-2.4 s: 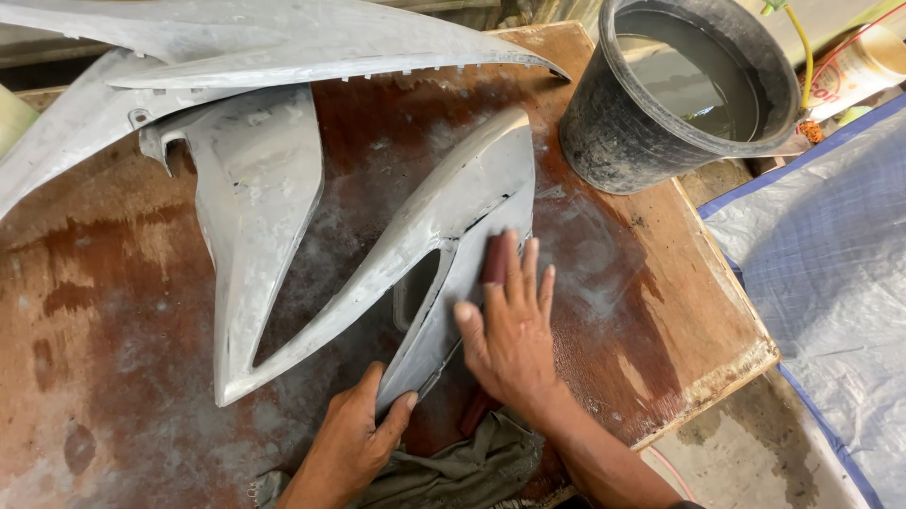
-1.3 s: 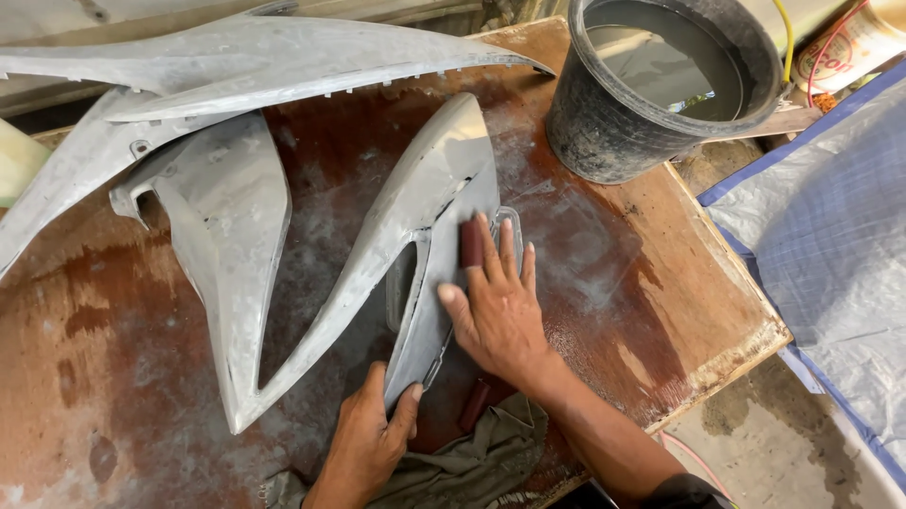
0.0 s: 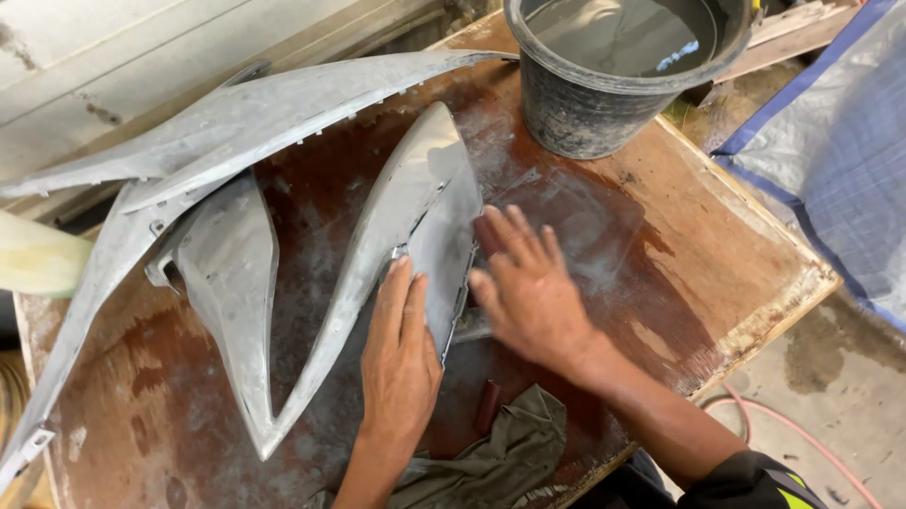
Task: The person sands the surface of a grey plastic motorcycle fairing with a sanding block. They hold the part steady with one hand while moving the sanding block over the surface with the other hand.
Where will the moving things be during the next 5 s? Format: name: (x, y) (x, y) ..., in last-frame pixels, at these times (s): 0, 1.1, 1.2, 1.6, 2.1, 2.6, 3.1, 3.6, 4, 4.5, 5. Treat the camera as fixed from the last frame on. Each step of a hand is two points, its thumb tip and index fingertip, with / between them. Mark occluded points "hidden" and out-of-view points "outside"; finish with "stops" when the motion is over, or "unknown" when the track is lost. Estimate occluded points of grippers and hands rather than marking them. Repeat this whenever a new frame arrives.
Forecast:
maroon sanding block: (488, 238) (442, 258) (437, 266) (431, 277) (425, 283) (433, 246) (444, 226) (447, 218) (435, 247) (438, 237) (440, 231)
left hand: (421, 324)/(422, 276) (417, 325)/(405, 279) (415, 323)/(404, 280) (414, 326)/(402, 283) (415, 331)/(407, 289) stops
right hand: (472, 277)/(498, 291) (436, 296)/(450, 279) (432, 305)/(448, 299) (430, 313)/(437, 293) (426, 319)/(415, 271) (432, 283)/(428, 243) (442, 264)/(455, 270) (446, 254)/(458, 260) (438, 284)/(449, 282) (439, 274)/(450, 272) (444, 270)/(446, 263)

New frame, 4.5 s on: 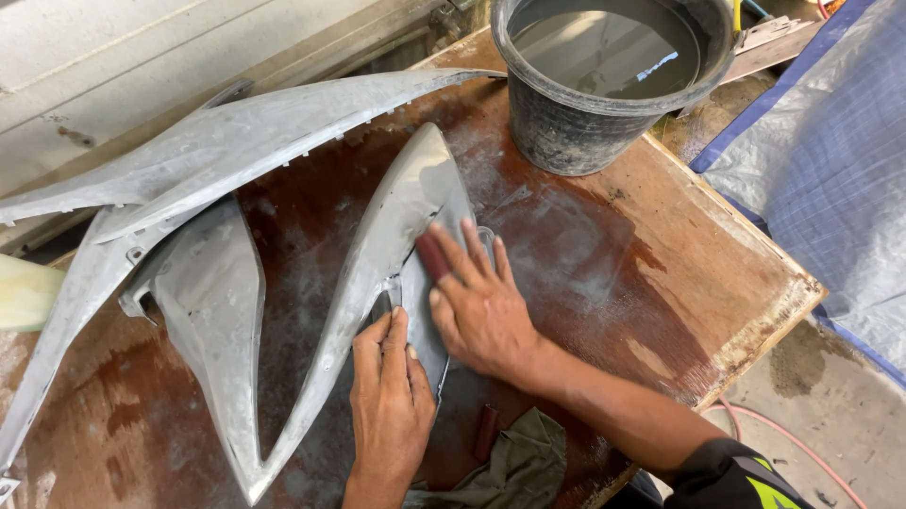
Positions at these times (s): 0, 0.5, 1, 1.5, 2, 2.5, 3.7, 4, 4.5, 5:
maroon sanding block: (433, 257) (436, 252) (422, 294) (419, 292) (430, 264) (441, 247) (454, 322) (457, 331) (461, 312) (462, 298)
right hand: (436, 295)/(446, 293) (441, 292)/(442, 284) (429, 334)/(421, 308) (429, 332)/(415, 300) (437, 304)/(440, 299) (444, 285)/(448, 278) (439, 366)/(460, 320) (440, 385)/(466, 376) (441, 356)/(470, 359) (445, 340)/(471, 350)

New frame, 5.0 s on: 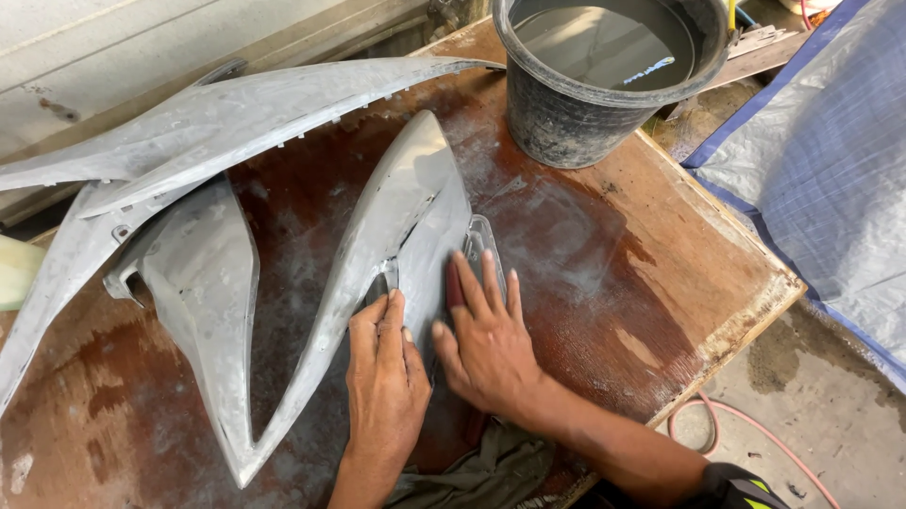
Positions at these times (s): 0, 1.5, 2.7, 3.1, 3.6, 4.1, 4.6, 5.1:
maroon sanding block: (454, 284) (459, 258) (440, 289) (493, 263) (475, 282) (457, 302) (439, 322) (416, 351)
left hand: (407, 339)/(399, 295) (407, 339)/(400, 299) (409, 343)/(400, 299) (408, 341)/(398, 297) (436, 344)/(432, 299) (463, 348)/(448, 302) (389, 356)/(370, 319) (392, 359)/(378, 325)
right hand: (437, 325)/(462, 336) (444, 299)/(467, 314) (437, 326)/(438, 286) (483, 287)/(493, 279) (463, 310)/(483, 302) (466, 310)/(477, 292) (439, 367)/(444, 338) (416, 396)/(405, 332)

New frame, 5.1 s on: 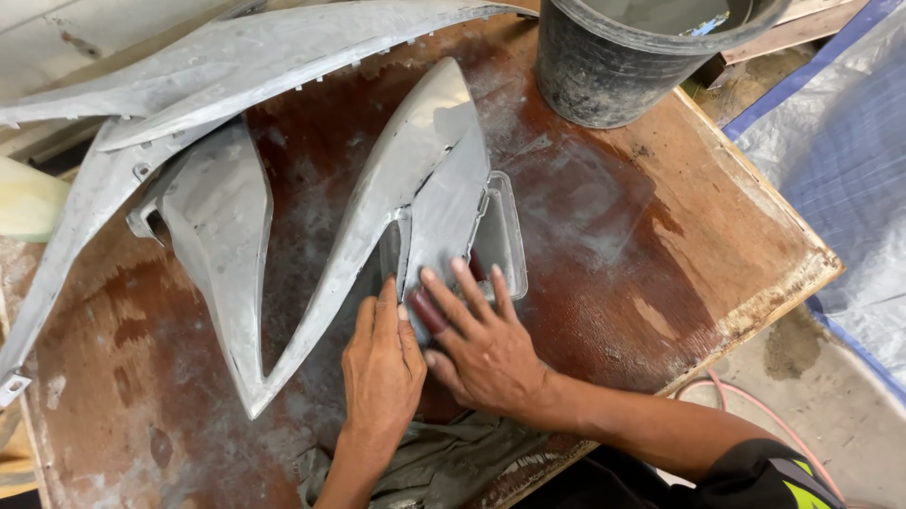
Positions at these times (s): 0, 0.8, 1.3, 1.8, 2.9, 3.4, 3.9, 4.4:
maroon sanding block: (428, 312) (428, 256) (423, 265) (446, 215) (453, 282) (464, 254) (458, 262) (472, 243)
right hand: (425, 357)/(418, 293) (426, 293)/(417, 246) (420, 304)/(415, 246) (440, 246)/(448, 249) (444, 328)/(457, 314) (462, 295)/(465, 284) (451, 288)/(459, 290) (481, 268)/(484, 269)

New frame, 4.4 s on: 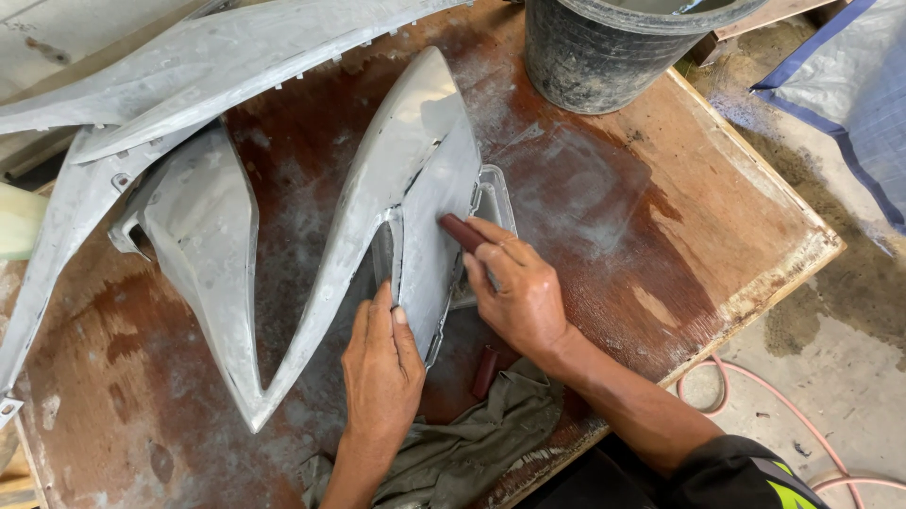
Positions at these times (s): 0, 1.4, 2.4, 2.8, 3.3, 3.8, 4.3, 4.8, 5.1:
maroon sanding block: (463, 235) (431, 332) (424, 298) (426, 285) (422, 291) (455, 245) (464, 237) (454, 264) (463, 238)
left hand: (402, 316)/(390, 284) (416, 334)/(409, 302) (423, 344)/(376, 281) (370, 331)/(353, 300) (387, 328)/(392, 315) (418, 322)/(426, 309) stops
right hand: (474, 259)/(477, 260) (445, 361)/(450, 349) (423, 348)/(405, 286) (418, 342)/(418, 261) (411, 352)/(414, 266) (439, 288)/(451, 222) (446, 286)/(464, 212) (442, 332)/(450, 250) (456, 274)/(459, 217)

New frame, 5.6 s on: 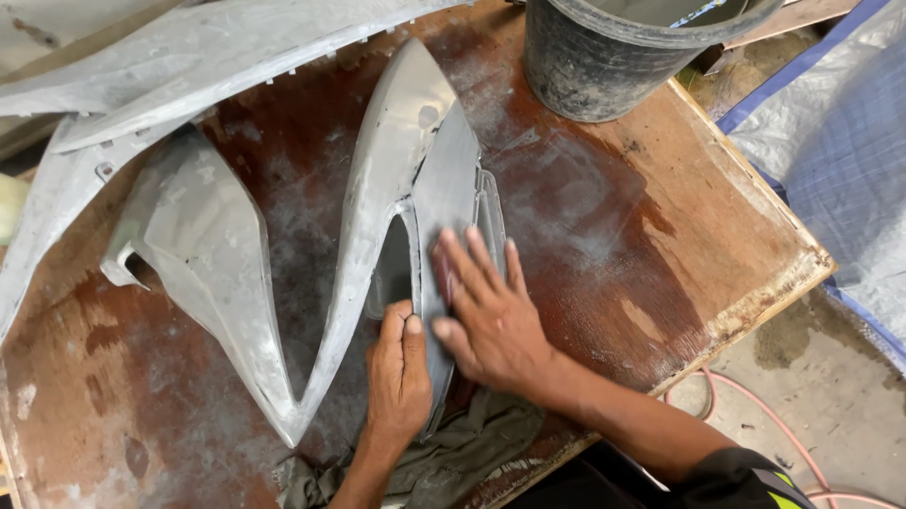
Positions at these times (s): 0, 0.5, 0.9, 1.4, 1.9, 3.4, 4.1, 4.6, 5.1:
grey V-shaped motorcycle fairing: (406, 195) (395, 192) (388, 197) (389, 201) (394, 203) (409, 201) (401, 198) stops
maroon sanding block: (443, 270) (442, 246) (425, 244) (422, 251) (420, 269) (453, 222) (427, 265) (435, 256) (440, 244)
left hand: (411, 324)/(426, 311) (420, 331)/(398, 286) (413, 330)/(392, 280) (415, 335)/(391, 283) (415, 340)/(394, 285) (422, 336)/(405, 290) (414, 341)/(400, 291) stops
right hand: (440, 327)/(439, 249) (439, 289)/(434, 224) (427, 286)/(416, 221) (424, 300)/(416, 225) (425, 324)/(412, 244) (439, 274)/(452, 207) (424, 329)/(416, 251) (427, 321)/(424, 241) (433, 309)/(436, 225)

